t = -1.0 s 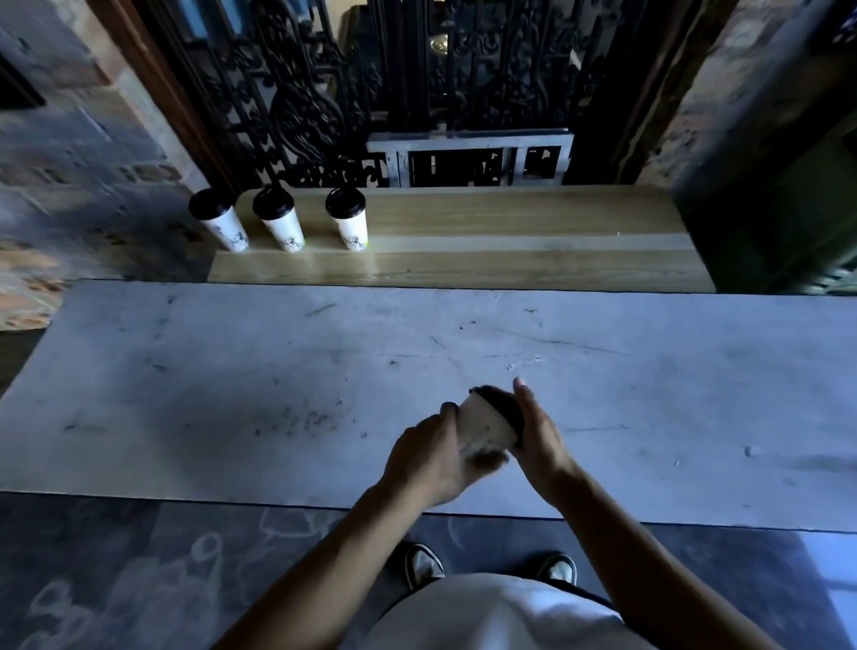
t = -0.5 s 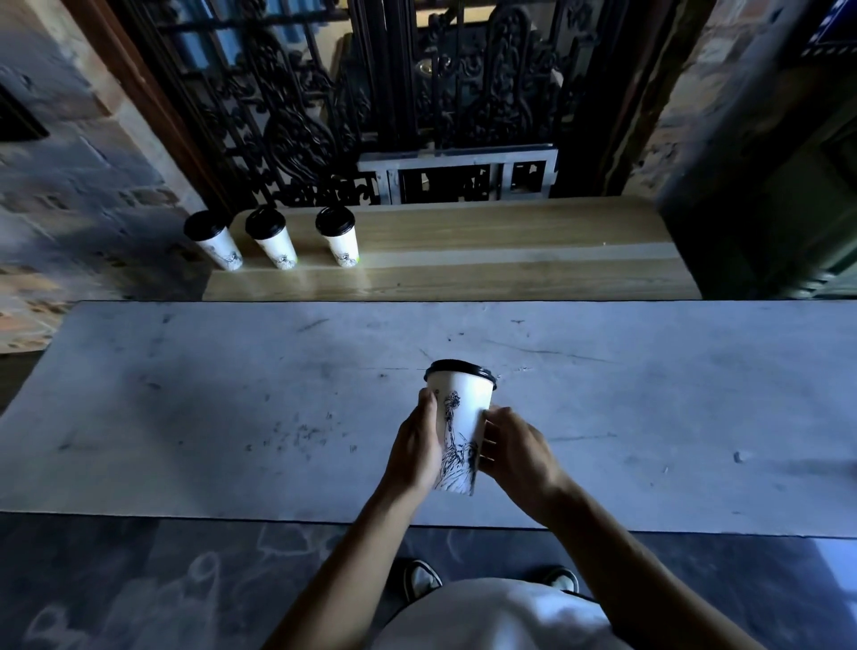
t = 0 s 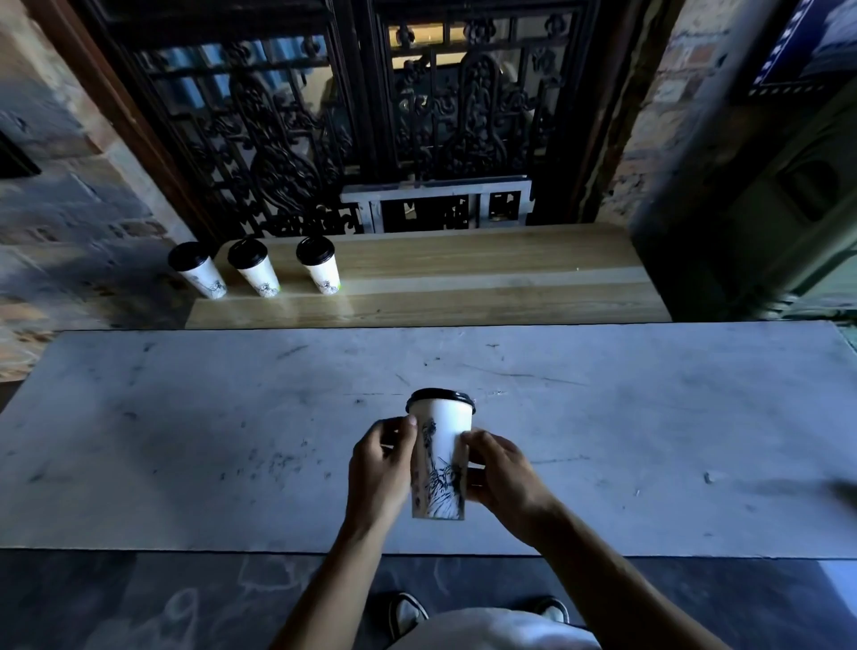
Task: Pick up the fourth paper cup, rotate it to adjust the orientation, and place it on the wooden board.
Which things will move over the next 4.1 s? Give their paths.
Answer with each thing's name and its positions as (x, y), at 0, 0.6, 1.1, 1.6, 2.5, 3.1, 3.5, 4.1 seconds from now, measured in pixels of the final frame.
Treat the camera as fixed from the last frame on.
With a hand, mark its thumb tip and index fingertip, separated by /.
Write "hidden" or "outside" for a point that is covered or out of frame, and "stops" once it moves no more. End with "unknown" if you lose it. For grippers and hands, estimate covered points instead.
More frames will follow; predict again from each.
white paper cup with black lid: (439, 452) (434, 440) (430, 439) (438, 437) (446, 430) stops
left hand: (411, 417)/(416, 432) (405, 433)/(403, 414) (395, 437)/(399, 416) (407, 435)/(408, 424) (423, 436)/(419, 425) (426, 431)/(419, 423) (418, 435)/(424, 428) (423, 428)/(428, 429)
right hand: (467, 434)/(442, 451) (467, 433)/(438, 418) (458, 433)/(442, 415) (462, 429)/(448, 414) (474, 432)/(467, 410) (469, 430)/(457, 410) (474, 433)/(469, 407) (478, 433)/(471, 408)

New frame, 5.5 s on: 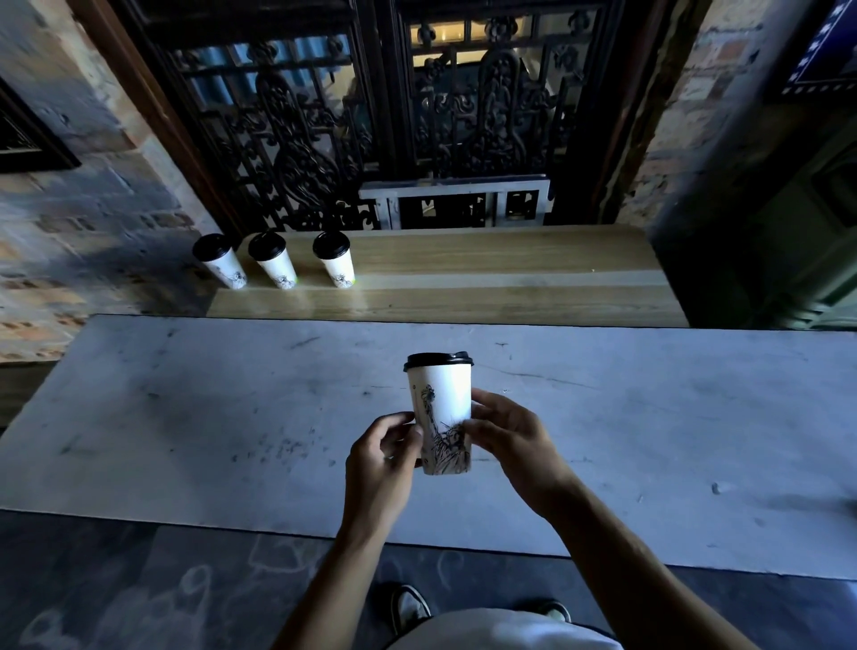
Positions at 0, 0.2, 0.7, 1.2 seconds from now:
white paper cup with black lid: (441, 411) (445, 409) (436, 406) (395, 284)
left hand: (419, 427)/(418, 420) (420, 426)/(420, 419) (429, 415)/(426, 409) (383, 301)/(385, 292)
right hand: (468, 427)/(454, 397) (469, 424)/(461, 395) (456, 420)/(451, 392) (405, 290)/(408, 283)

